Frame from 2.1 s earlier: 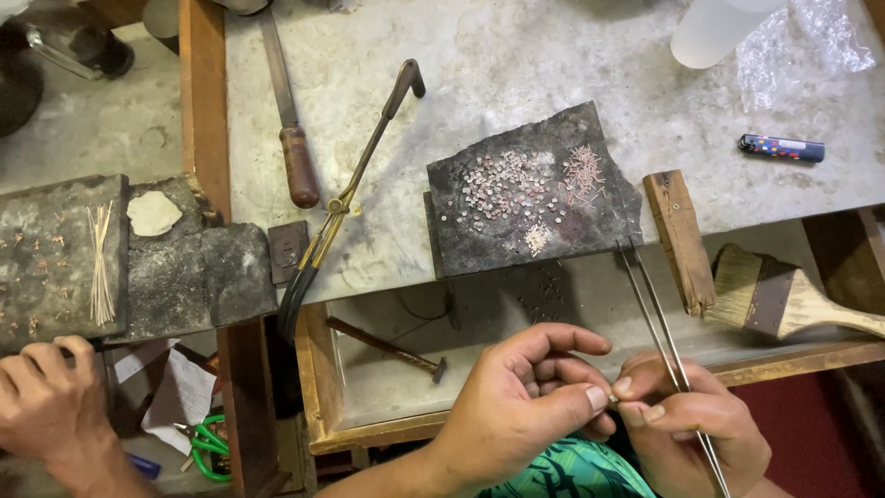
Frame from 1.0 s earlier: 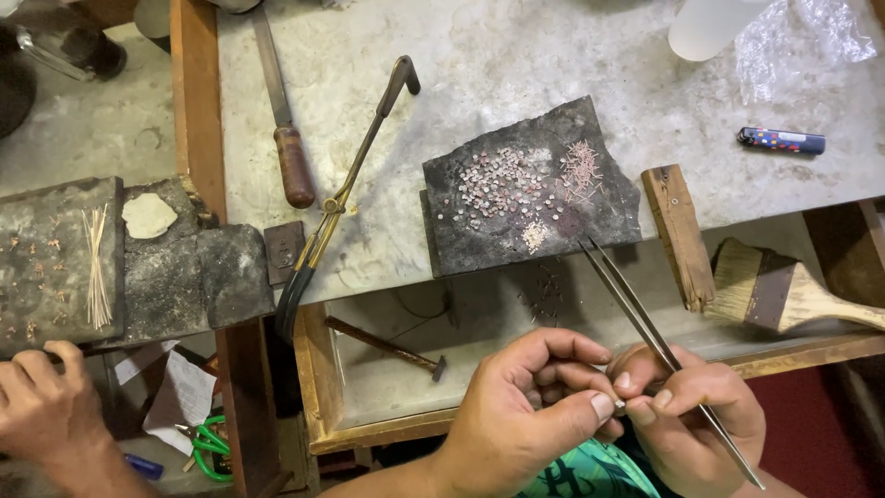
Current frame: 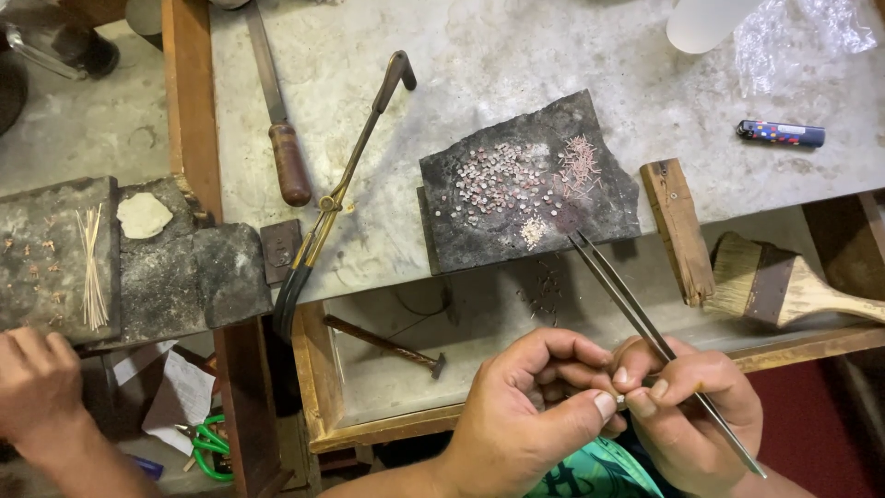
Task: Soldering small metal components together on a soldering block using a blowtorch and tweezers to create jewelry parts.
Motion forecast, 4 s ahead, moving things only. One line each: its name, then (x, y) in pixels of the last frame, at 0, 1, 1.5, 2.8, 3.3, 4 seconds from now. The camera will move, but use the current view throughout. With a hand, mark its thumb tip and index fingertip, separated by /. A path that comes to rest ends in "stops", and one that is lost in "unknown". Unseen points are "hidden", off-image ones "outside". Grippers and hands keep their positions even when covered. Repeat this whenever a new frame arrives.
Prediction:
long steel tweezers: (666, 354) (666, 351) (661, 345) (655, 338) stops
tiny metal jewelry piece: (619, 398) (620, 396) (617, 392) (614, 382) stops
right hand: (638, 399)/(664, 401) (637, 395)/(664, 396) (633, 388)/(659, 389) (646, 394)/(654, 378) (633, 395)/(650, 375) (626, 391)/(647, 375)

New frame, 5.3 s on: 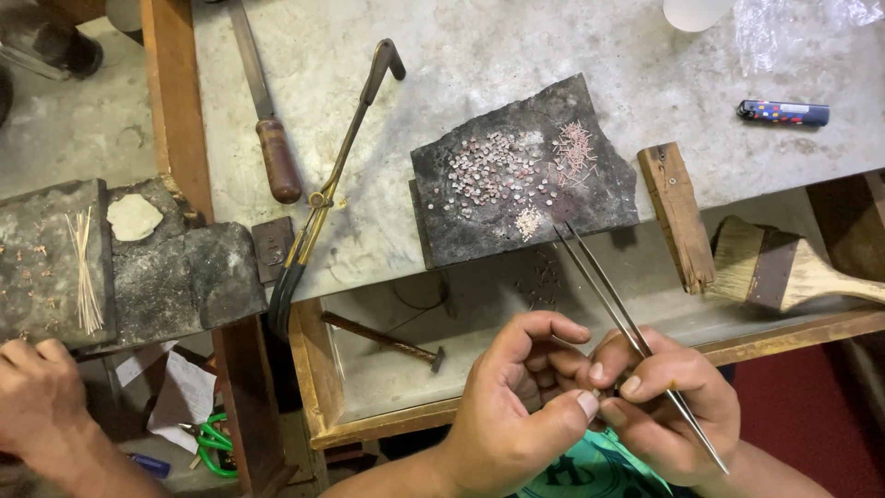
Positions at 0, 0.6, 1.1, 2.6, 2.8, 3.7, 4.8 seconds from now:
left hand: (590, 398)/(581, 340) (584, 390)/(572, 338) (581, 392)/(574, 340) (583, 403)/(571, 362) (585, 400)/(572, 361) (584, 395)/(568, 359) (579, 384)/(554, 359)
right hand: (610, 411)/(632, 394) (610, 401)/(635, 395) (601, 408)/(628, 396) (601, 417)/(631, 413) (602, 416)/(632, 412) (601, 415)/(636, 413) (594, 403)/(633, 403)

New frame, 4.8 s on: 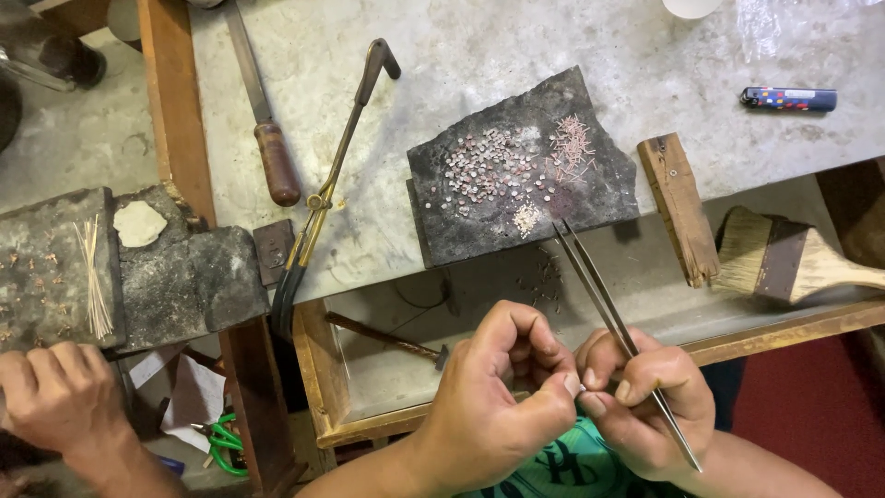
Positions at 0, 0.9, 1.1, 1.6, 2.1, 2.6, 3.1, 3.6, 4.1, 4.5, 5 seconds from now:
long steel tweezers: (629, 346) (636, 354) (641, 358) (652, 351) (629, 328) (619, 320) (660, 326) (675, 339) (666, 343) (669, 339) (671, 337)
tiny metal jewelry piece: (581, 387) (577, 383) (579, 385) (585, 374) (574, 345) (567, 332) (609, 333) (629, 345) stops
left hand: (573, 381)/(548, 357) (567, 380)/(543, 354) (570, 380)/(543, 355) (567, 375)/(550, 347) (534, 362)/(536, 322) (521, 352)/(535, 310) (440, 336)/(450, 288) (281, 339)/(285, 283) (75, 331)/(86, 329) (68, 314)/(72, 314) (66, 315)/(75, 315)
right hand: (591, 400)/(629, 400) (590, 398)/(618, 405) (594, 400)/(626, 417) (599, 387)/(636, 405) (577, 359)/(608, 378) (571, 355)/(600, 359) (611, 355)/(639, 371) (636, 357)/(653, 366) stops

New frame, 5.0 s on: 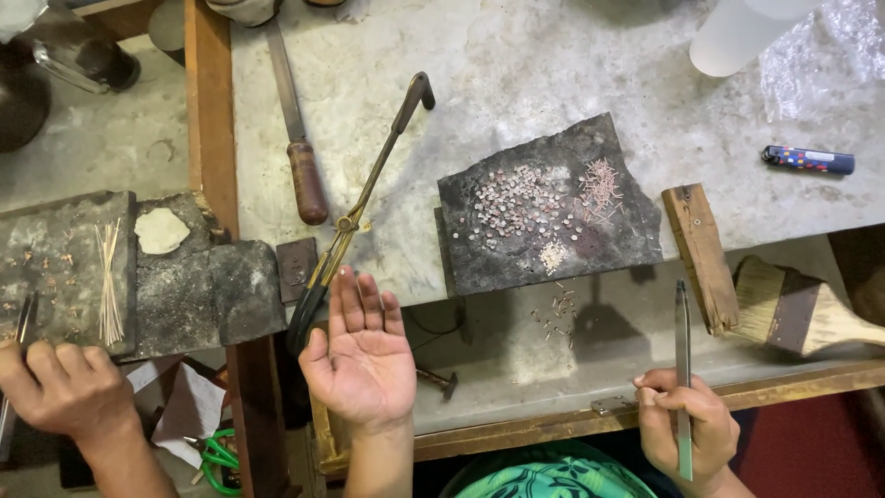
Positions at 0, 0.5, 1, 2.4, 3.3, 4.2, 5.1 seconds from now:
long steel tweezers: (684, 379) (681, 376) (681, 375) (677, 374) (675, 374) (671, 373) (729, 345)
left hand: (74, 314)/(82, 314) (75, 315)/(84, 314) (70, 316)/(75, 306) (330, 343)/(333, 350) (54, 351)/(46, 357) (77, 281)/(84, 298) outside
right hand: (645, 393)/(666, 403) (643, 391)/(662, 398) (643, 389)/(659, 395) (640, 387)/(655, 393) (640, 386)/(653, 392) (637, 385)/(650, 388) (755, 388)/(712, 311)

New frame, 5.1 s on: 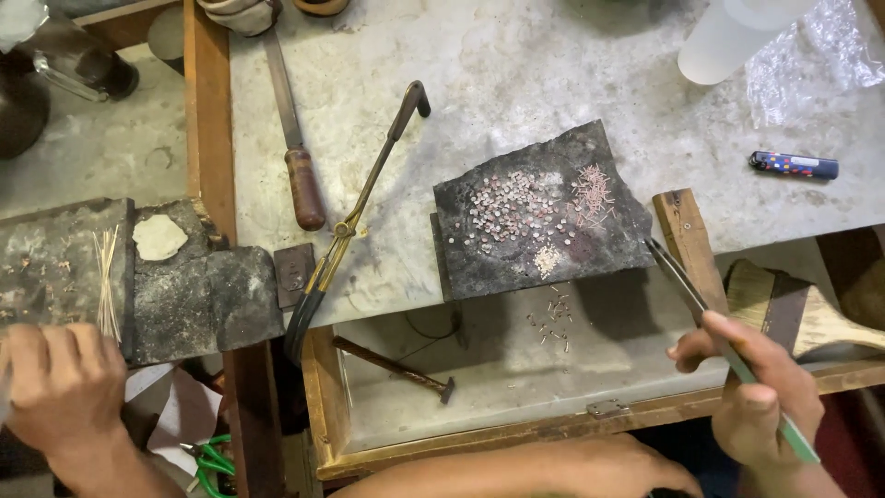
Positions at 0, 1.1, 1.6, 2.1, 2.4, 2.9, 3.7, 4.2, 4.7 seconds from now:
long steel tweezers: (729, 351) (713, 182) (734, 168) (730, 165) (721, 170) (708, 185) stops
brass blowtorch: (348, 224) (348, 224) (348, 224) (348, 224) (348, 224) (348, 224) (342, 247) (361, 348) (357, 402)
blue patterned lighter: (794, 165) (794, 165) hidden hidden hidden (784, 173) (823, 220) (808, 420) (647, 408)
left hand: outside (105, 360)/(94, 364) (115, 366)/(101, 374) (110, 363)/(97, 366) (103, 368)/(90, 363) (91, 357)/(98, 368) (89, 373)/(88, 370) (120, 366)/(117, 365) (117, 371)/(122, 375)
right hand: (756, 393)/(712, 317) (702, 186)/(702, 176) (727, 173)/(741, 163) (739, 174)/(750, 165) (750, 190)/(748, 171) (771, 189)/(781, 169) (796, 247)/(797, 224) (750, 410)/(737, 381) (655, 382)/(611, 367)

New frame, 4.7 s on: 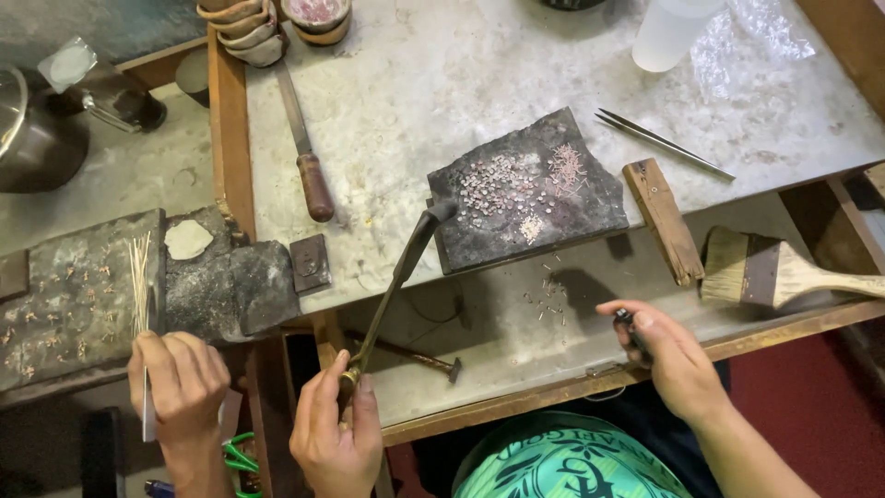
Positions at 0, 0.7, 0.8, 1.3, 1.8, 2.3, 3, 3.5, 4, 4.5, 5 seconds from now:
brass blowtorch: (368, 346) (424, 349) (428, 344) (426, 350) (421, 347) (421, 345) (402, 334) (394, 335) (401, 340) (406, 353) (399, 335)
blue patterned lighter: (632, 336) (582, 315) (572, 320) (560, 324) (556, 323) (556, 322) (555, 320) (560, 324) (547, 333) (497, 268) (503, 306)
left hand: (158, 327)/(162, 331) (414, 287)/(431, 290) (422, 281)/(437, 285) (426, 284)/(437, 295) (426, 282)/(437, 286) (427, 284)/(437, 285) (375, 371)/(366, 354) (365, 364)/(359, 349) (364, 366)/(360, 350) (380, 382)/(369, 362) (370, 374)/(361, 362)
right hand: (639, 319)/(600, 313) (582, 305)/(568, 304) (572, 311)/(553, 315) (559, 328)/(543, 331) (557, 327)/(540, 332) (556, 327)/(539, 332) (555, 325)/(538, 330) (561, 324)/(545, 328) (551, 318)/(528, 342) (503, 261)/(502, 288) (514, 279)/(497, 312)

